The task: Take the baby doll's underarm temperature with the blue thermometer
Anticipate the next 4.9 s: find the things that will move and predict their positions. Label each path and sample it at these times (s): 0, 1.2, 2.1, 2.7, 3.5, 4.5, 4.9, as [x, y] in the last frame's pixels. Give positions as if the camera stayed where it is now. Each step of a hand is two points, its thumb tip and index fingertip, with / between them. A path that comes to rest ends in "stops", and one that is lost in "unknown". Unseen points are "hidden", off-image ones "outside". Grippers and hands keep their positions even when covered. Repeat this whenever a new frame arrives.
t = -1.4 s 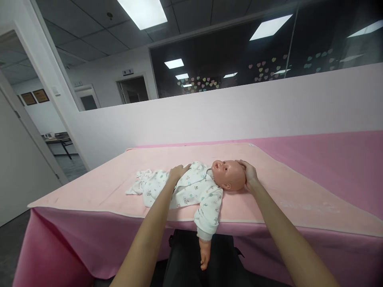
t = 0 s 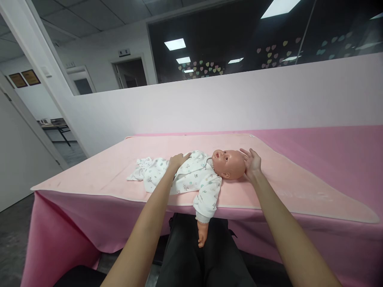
glass thermometer with blue end: hidden hidden hidden hidden [197, 155] [186, 152] [186, 155]
left hand: [191, 154]/[185, 160] [191, 154]/[185, 160] [188, 150]/[187, 149] [193, 150]/[195, 155] [195, 154]/[198, 157] [200, 160]/[201, 157] [200, 161]/[201, 158]
right hand: [248, 149]/[240, 150] [245, 150]/[240, 152] [239, 150]/[230, 154] [220, 152]/[216, 151] [213, 150]/[211, 153] [208, 157]/[206, 152] [209, 160]/[206, 154]

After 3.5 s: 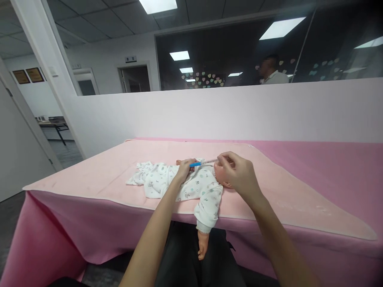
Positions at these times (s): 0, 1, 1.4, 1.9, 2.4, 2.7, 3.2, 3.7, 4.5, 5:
glass thermometer with blue end: [203, 163] [194, 160] [194, 162] [238, 199] [247, 200] stops
left hand: [197, 161]/[200, 164] [203, 168]/[204, 165] [203, 168]/[203, 165] [203, 168]/[204, 166] [203, 170]/[203, 166] [200, 167]/[202, 164] [205, 169]/[207, 167] stops
right hand: [218, 158]/[215, 162] [215, 165]/[212, 160] [215, 168]/[212, 162] [255, 204]/[253, 202] [214, 179]/[211, 176] [207, 174]/[203, 171] [209, 173]/[202, 172] [207, 171]/[203, 167] stops

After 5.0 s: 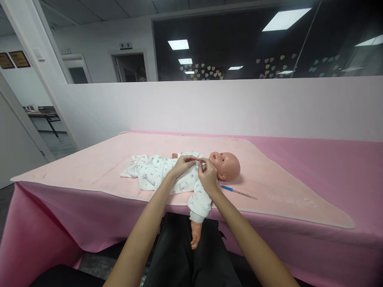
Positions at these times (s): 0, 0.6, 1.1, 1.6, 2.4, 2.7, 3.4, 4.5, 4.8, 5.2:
left hand: [198, 163]/[200, 160] [199, 164]/[199, 161] [199, 163]/[199, 161] [180, 170]/[181, 167] [170, 164]/[171, 164] [181, 171]/[183, 165] [183, 171]/[184, 168] stops
right hand: [202, 164]/[199, 161] [204, 164]/[199, 163] [200, 165]/[197, 162] [193, 169]/[188, 169] [188, 168]/[187, 170] [187, 167]/[184, 168] [186, 168]/[181, 168] stops

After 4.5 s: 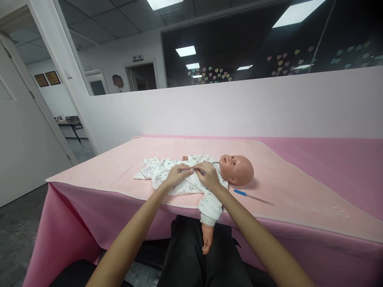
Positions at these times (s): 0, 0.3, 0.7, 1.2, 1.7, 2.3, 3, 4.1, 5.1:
left hand: [193, 172]/[194, 170] [193, 172]/[194, 171] [194, 173]/[195, 171] [193, 173]/[194, 171] [193, 173]/[194, 172] [192, 173]/[194, 170] [191, 173]/[193, 170] [183, 171]/[184, 170] [181, 171]/[183, 167]
right hand: [197, 170]/[191, 169] [197, 171]/[191, 171] [198, 172]/[191, 170] [199, 171]/[193, 171] [198, 171]/[193, 173] [198, 171]/[192, 172] [199, 171]/[193, 171] [185, 172]/[184, 172] [183, 177]/[182, 174]

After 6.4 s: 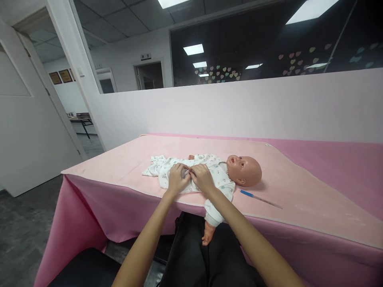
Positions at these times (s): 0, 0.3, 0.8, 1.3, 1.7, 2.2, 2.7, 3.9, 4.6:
left hand: [187, 174]/[190, 171] [188, 174]/[190, 172] [188, 174]/[190, 172] [187, 173]/[190, 172] [187, 172]/[189, 172] [187, 172]/[188, 172] [187, 172]/[188, 172] [177, 164]/[176, 169] [189, 171]/[189, 172]
right hand: [192, 172]/[190, 173] [192, 172]/[190, 174] [193, 172]/[190, 173] [193, 170]/[190, 172] [193, 170]/[190, 171] [191, 173]/[190, 172] [191, 173]/[191, 172] [191, 172]/[192, 173] [243, 190]/[237, 186]

